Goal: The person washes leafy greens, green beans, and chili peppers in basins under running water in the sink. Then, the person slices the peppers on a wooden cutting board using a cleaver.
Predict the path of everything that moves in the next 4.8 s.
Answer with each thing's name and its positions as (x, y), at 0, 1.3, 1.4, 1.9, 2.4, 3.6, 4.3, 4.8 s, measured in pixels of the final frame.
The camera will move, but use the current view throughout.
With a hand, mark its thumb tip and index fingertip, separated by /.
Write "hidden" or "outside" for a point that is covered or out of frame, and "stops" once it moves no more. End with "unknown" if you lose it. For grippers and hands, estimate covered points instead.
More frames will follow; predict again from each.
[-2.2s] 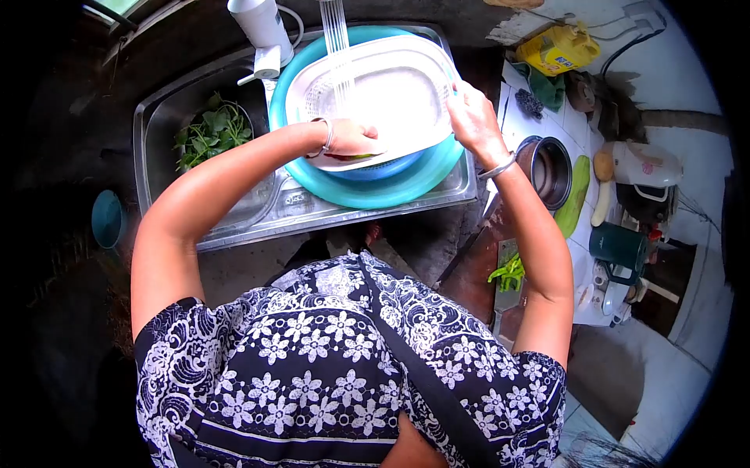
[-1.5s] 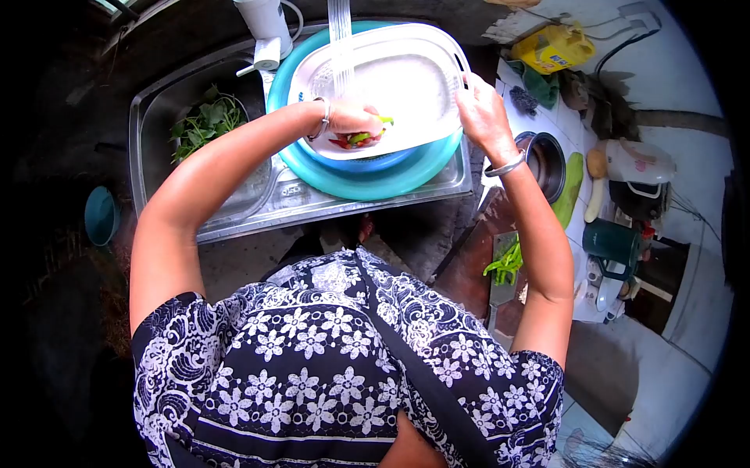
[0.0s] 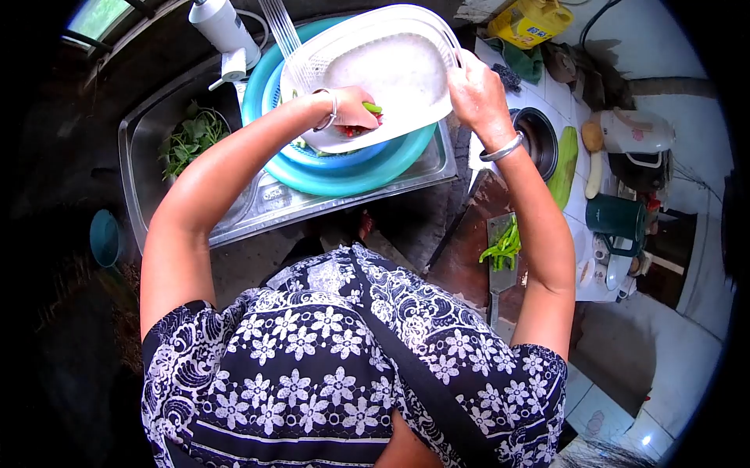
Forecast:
white plastic strainer basket: (375, 77) (384, 72) (382, 72) (387, 72) (410, 49) (628, 179) (541, 137) (541, 137)
handful of red and green chilies: (362, 121) (383, 112) (385, 113) (387, 112) (387, 66) (239, 157) (323, 150) (413, 167)
left hand: (377, 127)/(368, 126) (384, 122)/(388, 115) (385, 122)/(388, 116) (389, 122)/(394, 114) (403, 77)/(401, 68) (241, 144)/(237, 135) (330, 151)/(328, 136) (419, 174)/(421, 162)
right hand: (454, 69)/(452, 61) (461, 62)/(458, 50) (458, 63)/(456, 50) (457, 61)/(457, 48) (473, 51)/(473, 37) (620, 210)/(616, 206) (576, 244)/(574, 241) (479, 279)/(492, 275)

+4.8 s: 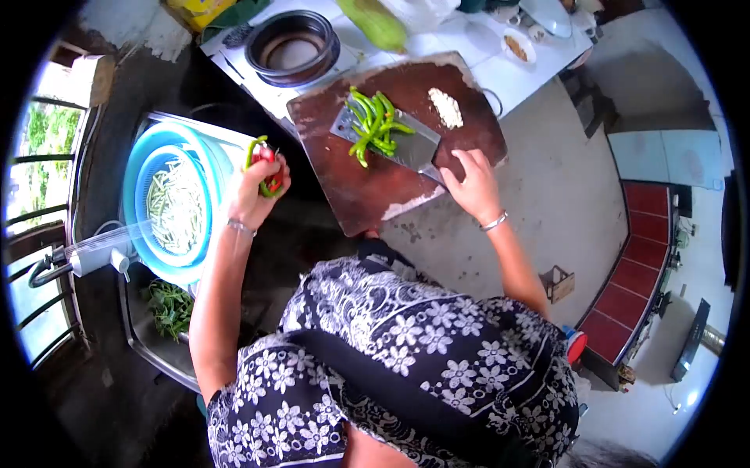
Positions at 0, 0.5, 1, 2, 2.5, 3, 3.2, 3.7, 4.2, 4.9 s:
handful of red and green chilies: (265, 167) (343, 135) (327, 143) (329, 154) stops
steel cleaver: (401, 143) (356, 159) (409, 179) (381, 119) (325, 109) hidden hidden hidden hidden hidden
blue colander of green beans: (171, 205) (171, 205) (171, 205) (171, 205) (171, 205) (171, 205) (132, 207) (132, 201) (110, 222) (88, 292)
large teal plastic basin: (179, 205) (179, 205) (179, 205) (179, 205) (179, 205) (179, 205) (179, 205) (179, 205) (125, 210) (123, 198)
bunch of green chilies: (374, 123) (374, 123) (302, 115) (194, 185) stops
left hand: (277, 164)/(268, 156) (345, 143)/(350, 130) (327, 146)/(333, 134) (304, 189)/(306, 152) (124, 272)/(120, 268) (144, 248)/(126, 247) (139, 245)/(136, 245) (142, 233)/(146, 232) (130, 258)/(132, 254) (126, 344)/(128, 338)
right hand: (448, 169)/(457, 153) (396, 206)/(398, 191) (475, 230)/(474, 213) (408, 189)/(415, 169) (315, 152)/(312, 121) (159, 229)/(147, 215) (127, 204)/(121, 182) (153, 207)/(140, 175) (134, 147)/(131, 129) (139, 147)/(139, 142)

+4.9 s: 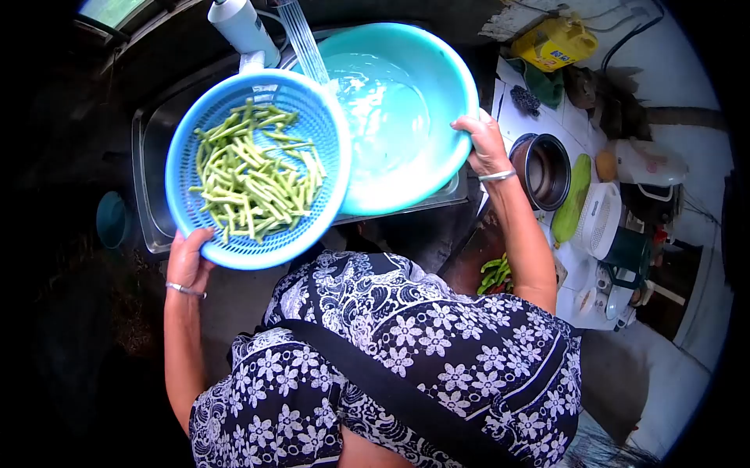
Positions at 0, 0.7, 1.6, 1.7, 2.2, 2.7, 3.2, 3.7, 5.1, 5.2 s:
steel cleaver: hidden (525, 285) (525, 285) (525, 285) (525, 285) (521, 280) (534, 278) (544, 247) (559, 269) (559, 270)
blue colander of green beans: (258, 168) (222, 186) (220, 193) (228, 191) (349, 133) (379, 133) stops
large teal plastic basin: (382, 119) (424, 115) (381, 112) (359, 115) (373, 125) stops
left hand: (210, 228)/(209, 213) (191, 236)/(191, 221) (191, 234)/(196, 219) (197, 229)/(202, 215) (313, 145)/(311, 145) (309, 143)/(295, 134) (365, 284)/(361, 278) (324, 339)/(318, 333) (515, 295)/(532, 289) (518, 291)/(540, 288)
right hand: (454, 124)/(453, 113) (484, 111)/(483, 102) (447, 140)/(453, 135) (417, 150)/(423, 141) (472, 213)/(468, 208) (512, 297)/(525, 294) (528, 301)/(539, 294) (530, 300)/(533, 292) (542, 313)/(542, 303) (544, 313)/(543, 303)

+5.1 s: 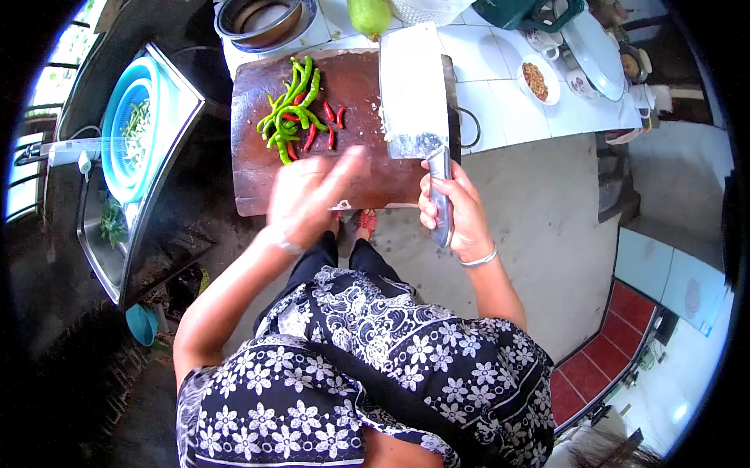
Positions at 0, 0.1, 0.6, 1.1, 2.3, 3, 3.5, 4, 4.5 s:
steel cleaver: (414, 94) (416, 96) (441, 111) (387, 131) (387, 116) (381, 108) (415, 112) (394, 107) (408, 108)
bunch of green chilies: (291, 103) (291, 103) (291, 103) (279, 108) (288, 90) (247, 41) outside stops
small green chili: hidden hidden hidden hidden hidden (240, 121) (232, 139) (228, 150) outside
left hand: (334, 181)/(352, 150) (364, 175)/(398, 143) (371, 140)/(383, 115) (271, 136)/(268, 114) (281, 105)/(271, 87) (236, 57)/(248, 37) outside (226, 152)/(218, 149) outside/(270, 1)
right hand: (436, 181)/(428, 165) (439, 177)/(428, 163) (455, 201)/(448, 182) (426, 226)/(424, 205) (422, 209)/(422, 190) (423, 215)/(423, 188) (438, 215)/(440, 194) (423, 213)/(423, 190) (436, 213)/(437, 190)

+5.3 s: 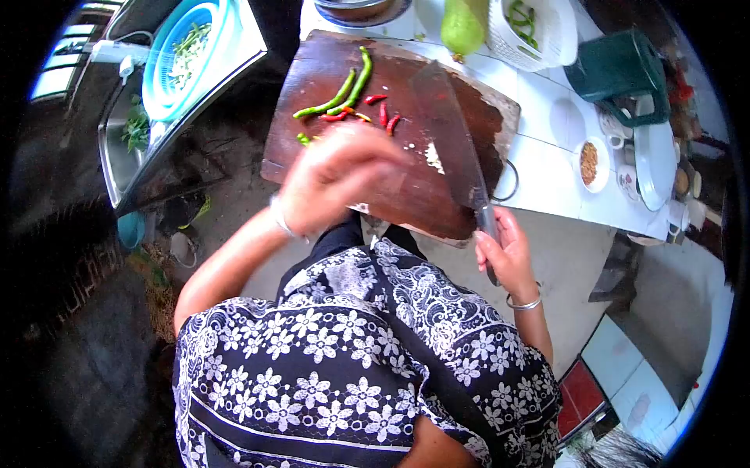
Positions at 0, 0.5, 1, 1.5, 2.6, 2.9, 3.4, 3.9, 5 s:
steel cleaver: (449, 135) (460, 122) (445, 117) (498, 117) (379, 161) (404, 150) (380, 159) (374, 175) (366, 170)
curved green chili: (305, 139) (305, 139) (305, 139) (305, 139) (360, 148) (364, 147) (356, 150) (362, 149) (355, 155)
left hand: (385, 172)/(399, 160) outside outside (312, 168)/(322, 154) (345, 162)/(351, 148) (345, 158)/(352, 145) (341, 159)/(345, 144) (343, 161)/(351, 150) (337, 160)/(341, 148)
right hand: (477, 235)/(479, 212) (480, 222)/(484, 205) (467, 220)/(471, 200) (489, 227)/(496, 206) (440, 218)/(445, 200) (452, 220)/(455, 199) (434, 224)/(442, 207) (433, 235)/(439, 220) (424, 219)/(433, 210)

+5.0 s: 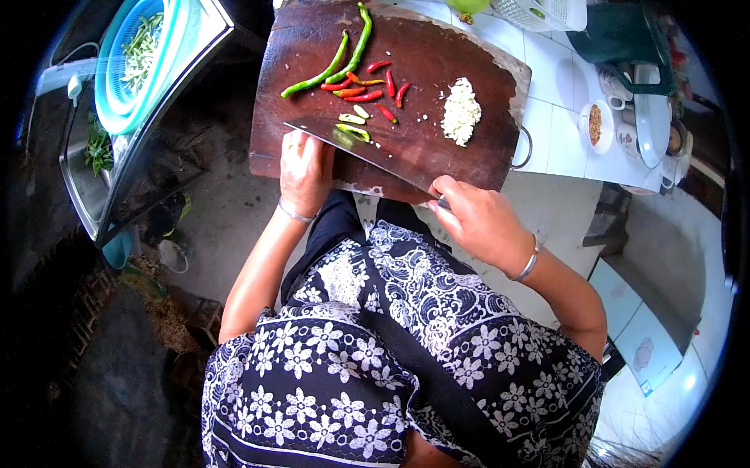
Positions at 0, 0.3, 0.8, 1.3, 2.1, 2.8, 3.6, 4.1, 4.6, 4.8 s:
steel cleaver: (361, 154) (349, 144) (361, 155) (354, 151) (346, 138) (403, 100) (385, 128) (360, 160) (358, 146) (360, 148)
curved green chili: (345, 136) (341, 130) (342, 134) (340, 132) (333, 130) (368, 110) stops
long green chili: (321, 74) (321, 74) (321, 74) (321, 74) (321, 74) (322, 74) (331, 121) (338, 126) (341, 119) (343, 122)
left hand: (324, 144)/(327, 130) (325, 148)/(331, 135) (324, 145)/(331, 132) (321, 146)/(329, 132) (319, 149)/(323, 140) (311, 89)/(311, 73) (302, 135)/(305, 118) (314, 136)/(321, 125) (320, 136)/(326, 126) (326, 135)/(329, 123)
right hand: (434, 206)/(444, 194) (423, 190)/(431, 179) (434, 207)/(445, 196) (427, 206)/(441, 195) (419, 197)/(432, 184) (460, 184)/(470, 173) (435, 191)/(452, 187) (425, 219)/(442, 212) (421, 202)/(434, 194) (427, 209)/(441, 201)

